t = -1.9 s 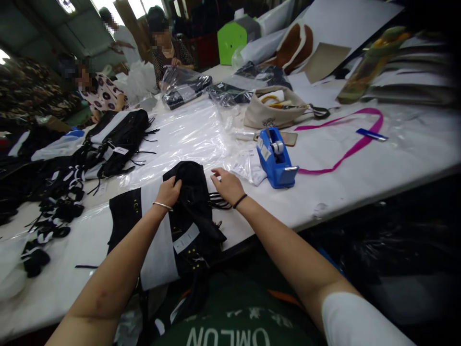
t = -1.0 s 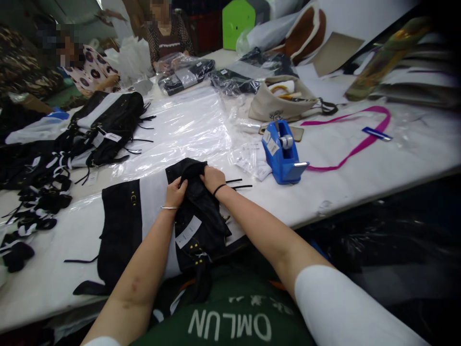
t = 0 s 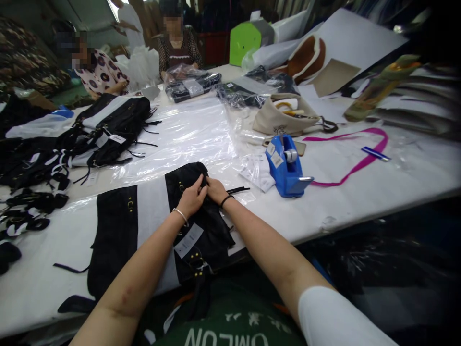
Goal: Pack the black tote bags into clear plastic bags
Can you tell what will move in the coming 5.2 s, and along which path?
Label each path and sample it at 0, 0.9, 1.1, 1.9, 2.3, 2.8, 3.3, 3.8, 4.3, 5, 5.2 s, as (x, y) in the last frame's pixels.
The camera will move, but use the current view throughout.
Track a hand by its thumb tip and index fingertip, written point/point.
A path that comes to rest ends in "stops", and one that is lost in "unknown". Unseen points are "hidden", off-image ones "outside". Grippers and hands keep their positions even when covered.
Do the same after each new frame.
black tote bag with white paper band: (158, 231) (164, 234) (164, 234) (161, 233) (161, 228) (160, 231) (161, 231) (173, 228) (175, 228) (170, 239) (172, 235)
left hand: (207, 187)/(202, 174) (205, 175)/(203, 171) (211, 169)/(204, 172) (211, 165)/(204, 169) (212, 165)/(204, 167) (210, 167)/(205, 169) (176, 143)/(185, 151) (121, 190)/(121, 196) (125, 191)/(126, 191) (139, 198)/(131, 183) (140, 199)/(133, 184)
right hand: (202, 184)/(198, 181) (204, 191)/(196, 179) (204, 186)/(198, 177) (221, 179)/(217, 179) (216, 221)/(219, 227) (221, 224)/(223, 228) (194, 170)/(193, 160) (203, 167)/(208, 175) (212, 166)/(217, 166) (198, 180)/(198, 171) (214, 170)/(212, 159)

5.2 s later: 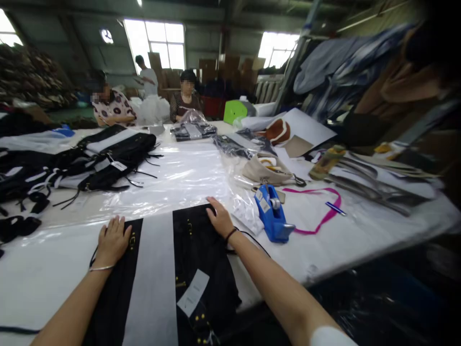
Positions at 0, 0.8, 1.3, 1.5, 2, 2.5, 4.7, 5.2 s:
black tote bag with white paper band: (158, 277) (160, 270) (153, 286) (153, 286) (153, 286) (153, 286) (170, 281) (173, 277)
clear plastic bag: (184, 179) (203, 154) (219, 133) (198, 135) (176, 215) (179, 222) (172, 187) (174, 187)
left hand: (129, 229)/(125, 212) (128, 224)/(122, 215) (223, 182)/(211, 172) (127, 142)/(127, 135) (157, 262)/(155, 265) (173, 251)/(171, 262) unknown

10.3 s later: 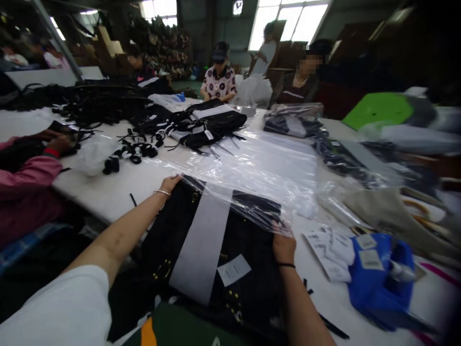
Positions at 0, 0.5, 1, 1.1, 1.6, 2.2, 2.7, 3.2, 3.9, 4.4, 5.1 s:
black tote bag with white paper band: (210, 244) (211, 244) (209, 244) (210, 244) (204, 251) (232, 221) (229, 226) (221, 248) (231, 244) (245, 232) (237, 234)
clear plastic bag: (241, 179) (236, 180) (232, 183) (230, 185) (217, 206) (240, 189) (237, 204) (223, 246) (235, 240) (248, 225) (244, 236)
left hand: (185, 176)/(182, 181) (166, 181)/(169, 186) (164, 201)/(162, 205) (158, 210)/(156, 212) (142, 225)/(147, 221) (187, 199)/(183, 198) (168, 210)/(170, 208) unknown
right hand: (274, 220)/(272, 217) (272, 222)/(274, 218) (271, 223)/(276, 219) (269, 223)/(274, 218) (281, 250)/(274, 241) (288, 238)/(287, 239) (314, 263)/(306, 250) outside (210, 321)/(201, 300) (227, 271)/(218, 248) (216, 195)/(227, 185)

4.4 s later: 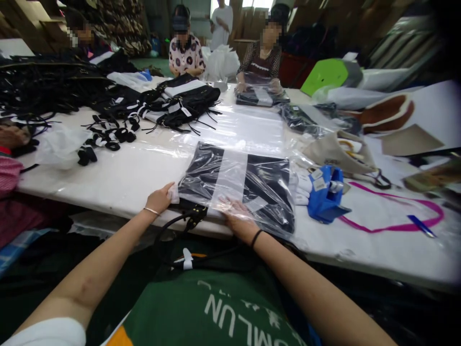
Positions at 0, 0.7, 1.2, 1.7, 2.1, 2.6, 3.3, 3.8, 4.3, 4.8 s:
black tote bag with white paper band: (235, 186) (228, 193) (228, 187) (233, 189) (233, 184) (229, 187) (232, 180) (233, 182) (229, 181) (228, 184)
clear plastic bag: (236, 183) (235, 186) (233, 190) (234, 192) (235, 183) (230, 189) (236, 182) (233, 184) (233, 182) (230, 187)
right hand: (225, 218)/(214, 204) (205, 165)/(213, 155) (261, 228)/(272, 210) (300, 250)/(297, 234) (266, 220)/(263, 213) (260, 235)/(258, 237) (250, 221)/(248, 211) (282, 242)/(280, 224) (252, 198)/(246, 196) (296, 228)/(310, 216)

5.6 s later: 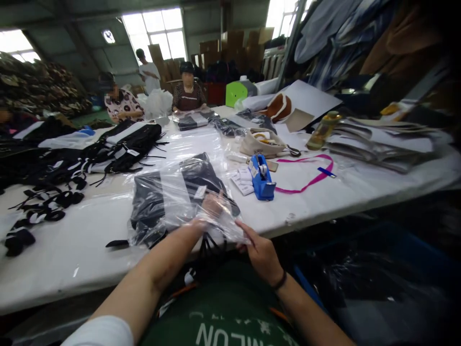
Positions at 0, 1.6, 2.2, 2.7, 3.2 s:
black tote bag with white paper band: (179, 196) (179, 185) (174, 187) (177, 187) (177, 184)
left hand: (221, 199)/(223, 191) (90, 285)/(90, 268) (102, 273)/(105, 256) (101, 278)/(100, 266) (115, 285)/(109, 273)
right hand: (247, 241)/(236, 222) (167, 205)/(162, 197) (142, 224)/(133, 224) (136, 212)/(133, 208) (141, 219)/(134, 216)

